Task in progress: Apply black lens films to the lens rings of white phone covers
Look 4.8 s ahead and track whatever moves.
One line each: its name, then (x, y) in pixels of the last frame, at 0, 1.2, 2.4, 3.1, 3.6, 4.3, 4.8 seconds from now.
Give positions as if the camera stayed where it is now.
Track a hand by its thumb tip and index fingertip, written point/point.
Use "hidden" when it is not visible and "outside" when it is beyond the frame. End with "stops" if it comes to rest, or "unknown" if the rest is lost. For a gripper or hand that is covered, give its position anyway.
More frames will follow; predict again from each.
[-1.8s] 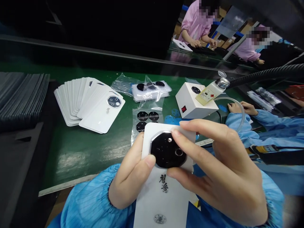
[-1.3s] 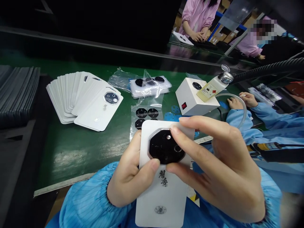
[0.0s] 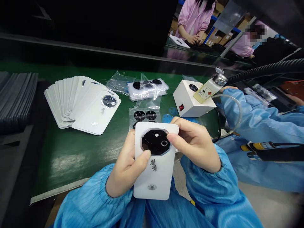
white phone cover: (155, 161) (156, 65) (185, 62) stops
white phone cover: (96, 113) (93, 105) (161, 175) (168, 174) (169, 177) (169, 189) (180, 193)
blue protective film: (109, 101) (105, 99) (158, 143) (170, 150) (169, 154) (169, 157) (183, 180)
left hand: (152, 146)/(150, 131) (108, 115)/(96, 102) (152, 143)/(148, 134) (158, 150)/(158, 143) (158, 154)/(159, 148) (159, 158)/(156, 148) unknown
right hand: (166, 133)/(172, 141) (163, 63)/(160, 66) (165, 136)/(157, 130) (171, 134)/(171, 137) (170, 138)/(170, 143) (177, 149)/(167, 148) (174, 168)/(161, 151)

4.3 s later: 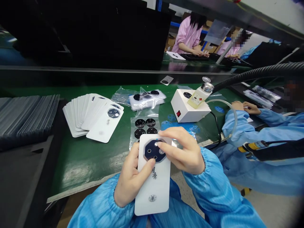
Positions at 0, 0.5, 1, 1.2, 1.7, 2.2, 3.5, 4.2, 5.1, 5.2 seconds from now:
white phone cover: (153, 174) (151, 166) (146, 182) (145, 179) (147, 166) (149, 174) (150, 176) (153, 201) (146, 207) (145, 201)
blue protective film: (154, 151) (153, 158) (150, 159) (149, 156) (147, 158) (152, 156) (152, 156) (155, 175) (148, 182) (148, 178)
right hand: (167, 147)/(158, 147) (162, 163)/(153, 149) (159, 161)/(153, 152) (161, 154)/(155, 149) (159, 146)/(157, 146) (157, 150)/(156, 151) (159, 146)/(158, 152) (160, 174)/(157, 179) (155, 179)/(149, 181) (154, 179)/(148, 179)

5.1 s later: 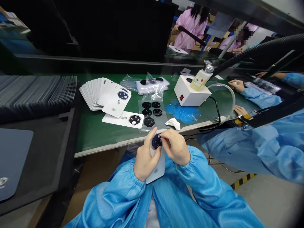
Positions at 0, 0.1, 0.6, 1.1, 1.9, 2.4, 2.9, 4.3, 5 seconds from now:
white phone cover: (156, 158) (155, 154) (160, 132) (160, 126) (162, 127) (162, 126) (162, 124) (163, 132) (163, 130)
blue protective film: (157, 141) (157, 138) (160, 129) (160, 123) (161, 122) (162, 121) stops
left hand: (158, 146)/(155, 128) (157, 144)/(156, 126) (160, 137)/(159, 117) (158, 132)/(157, 112) (162, 131)/(157, 110) (164, 129)/(158, 110) (165, 127)/(158, 108) (160, 127)/(155, 109) (160, 127)/(154, 107)
right hand: (163, 139)/(158, 138) (162, 138)/(157, 137) (164, 131)/(162, 128) (162, 127)/(159, 122) (164, 127)/(164, 126) (165, 124)/(166, 124) (166, 121)/(167, 124) (169, 121)/(168, 118) (170, 122)/(169, 118)

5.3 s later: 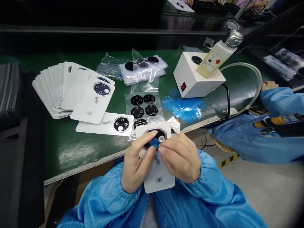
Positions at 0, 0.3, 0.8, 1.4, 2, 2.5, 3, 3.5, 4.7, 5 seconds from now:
white phone cover: (157, 158) (155, 158) (158, 159) (158, 156) (159, 161) (157, 171) (156, 175) (156, 171) (156, 151) (157, 151)
blue protective film: (153, 142) (152, 142) (159, 142) (159, 143) (157, 151) (165, 169) (174, 172) (202, 114) hidden hidden
left hand: (152, 146)/(154, 132) (147, 146)/(154, 144) (152, 150)/(155, 141) (156, 151)/(149, 135) (155, 152)/(149, 131) (163, 161)/(148, 130) (155, 160)/(150, 132) (151, 159)/(151, 138) (152, 156)/(163, 150) (153, 155)/(164, 153)
right hand: (161, 152)/(157, 155) (167, 162)/(164, 165) (158, 147)/(163, 142) (166, 145)/(163, 148) (165, 154)/(163, 157) (181, 168)/(175, 169) (183, 169)/(181, 169) (203, 115)/(203, 115) (169, 148)/(170, 152) (166, 157)/(166, 161)

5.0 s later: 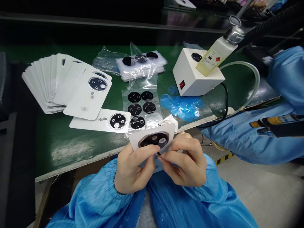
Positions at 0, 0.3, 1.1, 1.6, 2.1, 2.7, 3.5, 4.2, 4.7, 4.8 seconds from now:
white phone cover: (153, 149) (154, 149) (152, 158) (152, 160) (148, 148) (158, 136) (170, 132) (154, 152) (157, 146) (157, 144)
white phone cover: (101, 120) (101, 120) (101, 120) (101, 120) (101, 120) (97, 124) (118, 168) (114, 174) stops
left hand: (150, 153)/(160, 151) (151, 150)/(157, 151) (150, 141)/(152, 143) (153, 144)/(154, 145) (142, 151)/(144, 150) (121, 130)/(118, 114) (110, 134)/(106, 124) (116, 137)/(94, 105) (129, 142)/(113, 111) (127, 142)/(113, 112)
right hand: (162, 155)/(162, 159) (164, 150)/(166, 154) (164, 143)/(162, 144) (161, 144)/(159, 144) (159, 149)/(158, 137) (164, 131)/(163, 131) (179, 129)/(186, 112) (148, 162)/(142, 166) (152, 165)/(142, 171) (152, 164)/(144, 170)

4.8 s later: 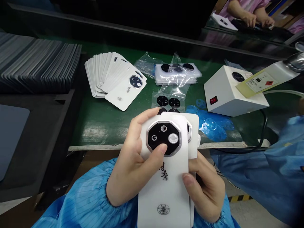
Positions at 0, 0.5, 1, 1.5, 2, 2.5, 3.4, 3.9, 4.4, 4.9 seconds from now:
white phone cover: (192, 154) (196, 152) (198, 150) (198, 150) (186, 145) (177, 143) (170, 138) (175, 145) (174, 176) (178, 170)
white phone cover: (164, 171) (167, 175) (167, 175) (167, 173) (159, 161) (107, 135) (94, 136) (83, 126) (88, 128) (88, 128)
left hand: (166, 142)/(160, 110) (162, 145)/(153, 106) unknown
right hand: (184, 172)/(175, 176) (189, 173)/(180, 178) (190, 177)/(179, 179) (190, 177)/(179, 178) (182, 161)/(176, 160) (177, 149)/(174, 147) (169, 146)/(167, 145) (175, 152)/(172, 150) (185, 178)/(185, 178) (193, 164)/(201, 156)

